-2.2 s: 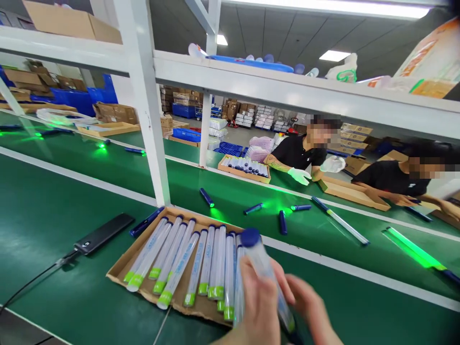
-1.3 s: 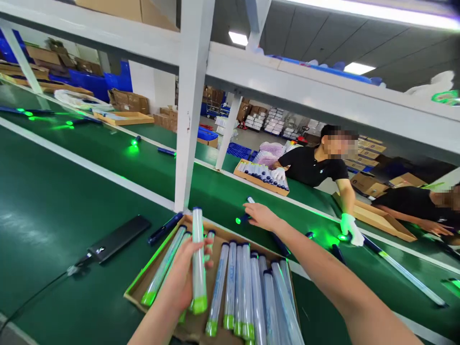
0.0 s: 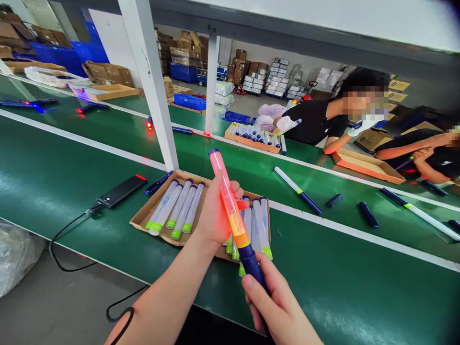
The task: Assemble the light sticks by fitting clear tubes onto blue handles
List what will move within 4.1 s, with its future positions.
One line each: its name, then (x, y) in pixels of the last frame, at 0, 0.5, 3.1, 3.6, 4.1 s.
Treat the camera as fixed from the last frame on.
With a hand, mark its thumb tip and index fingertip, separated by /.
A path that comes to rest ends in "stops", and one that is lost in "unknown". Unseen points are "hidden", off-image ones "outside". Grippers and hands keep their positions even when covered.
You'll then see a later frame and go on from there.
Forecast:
clear tube with green band: (229, 199) (227, 203) (256, 154) stops
dark blue handle: (255, 275) hidden (258, 159) stops
dark blue handle: hidden hidden (212, 141) (224, 169) (230, 171)
left hand: (228, 168)/(229, 186) (232, 180)/(224, 186) unknown

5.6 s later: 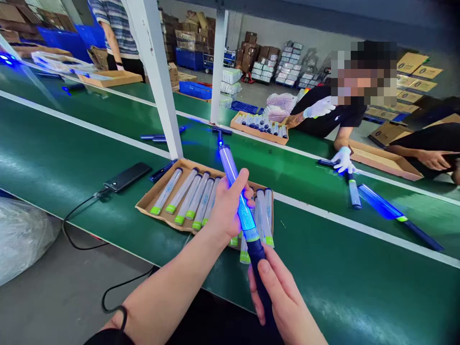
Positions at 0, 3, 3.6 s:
clear tube with green band: (238, 193) (404, 192) (404, 192)
dark blue handle: (262, 278) (319, 184) (319, 184)
clear tube with green band: hidden (185, 170) (235, 180)
dark blue handle: hidden (262, 165) (246, 255)
left hand: (255, 167)/(241, 179) (192, 163)/(193, 165) (251, 174)/(234, 167)
right hand: (260, 259)/(252, 246) (255, 159)/(259, 158) (250, 243)/(244, 228)

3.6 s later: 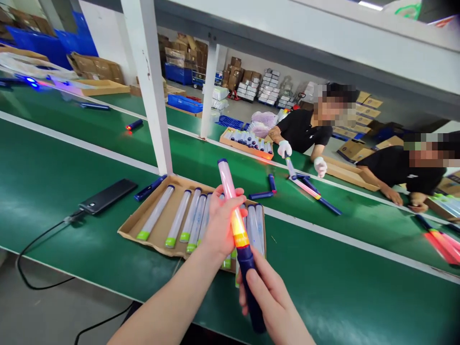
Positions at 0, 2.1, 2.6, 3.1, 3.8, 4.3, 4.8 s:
clear tube with green band: (233, 203) hidden hidden (272, 173) (264, 177) stops
dark blue handle: (251, 287) hidden hidden (287, 207) (304, 210) stops
clear tube with green band: (156, 213) (156, 213) (156, 213) (156, 213) (167, 200) (161, 193) (217, 202)
dark blue handle: hidden (205, 145) (205, 145) (205, 145) (223, 158) (219, 186) (239, 283)

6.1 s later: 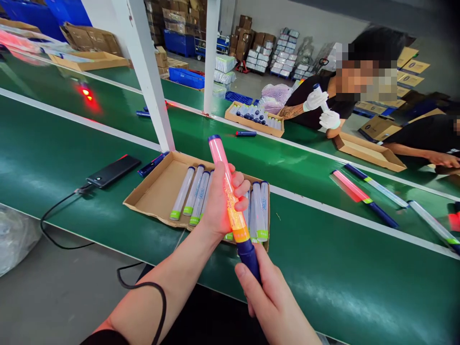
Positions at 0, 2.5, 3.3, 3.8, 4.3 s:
clear tube with green band: (229, 189) (393, 195) stops
dark blue handle: (251, 271) (433, 217) stops
clear tube with green band: (183, 193) (166, 158) (210, 166) (223, 173) (225, 178)
dark blue handle: hidden (200, 128) (244, 260) (253, 265) (254, 267)
left hand: (225, 154)/(233, 171) (169, 168)/(176, 163) (209, 140)/(212, 148) (211, 148)/(223, 150) (216, 144)/(227, 158)
right hand: (239, 264)/(242, 243) (204, 137)/(206, 136) (244, 234)/(235, 241) (249, 247)/(239, 234) (248, 249)/(241, 237)

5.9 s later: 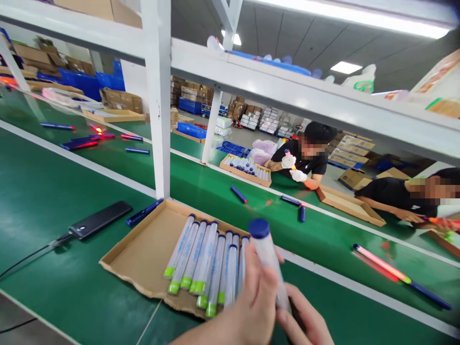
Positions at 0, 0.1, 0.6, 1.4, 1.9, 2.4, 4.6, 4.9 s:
clear tube with green band: (270, 268) (267, 209) (277, 214) (295, 222) (295, 222) (295, 222) hidden hidden
dark blue handle: hidden (287, 247) (297, 261) (332, 309) (332, 309) (332, 309) hidden hidden
clear tube with green band: (180, 246) (180, 246) (182, 226) (203, 224) (214, 249) (216, 258) (261, 255) (283, 202)
dark blue handle: (239, 195) (239, 195) (250, 190) (241, 285) outside outside hidden (274, 230)
clear tube with green band: hidden hidden hidden hidden (175, 262) (175, 262) (175, 262) (159, 251)
left hand: (273, 267)/(279, 252) (241, 228)/(232, 216) (177, 233)/(179, 241) (198, 204)/(203, 211) (218, 213)/(219, 225) (220, 217)/(221, 230) (267, 261)/(260, 237) (174, 228)/(170, 223)

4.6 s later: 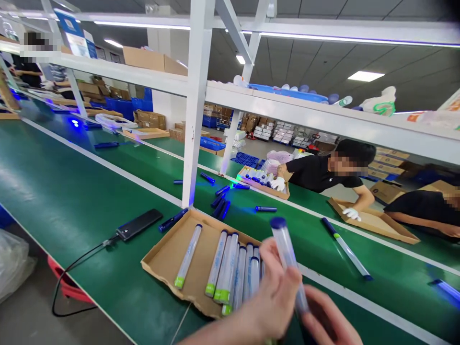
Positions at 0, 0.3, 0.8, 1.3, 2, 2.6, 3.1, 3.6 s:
clear tube with green band: (290, 265) (305, 216) (312, 226) stops
dark blue handle: hidden (302, 241) (368, 321) stops
clear tube with green band: (188, 256) (188, 255) (197, 227) (239, 234) (247, 267) (242, 271) (246, 274) (280, 286)
dark blue handle: (226, 210) (226, 210) (241, 208) (276, 316) outside outside outside outside
left hand: (296, 272)/(286, 250) (200, 235)/(196, 230) (203, 214)/(202, 222) (237, 211)/(239, 221) (256, 230)/(249, 236) (252, 232)/(241, 243) (257, 238)/(246, 242) (282, 244)/(265, 246)

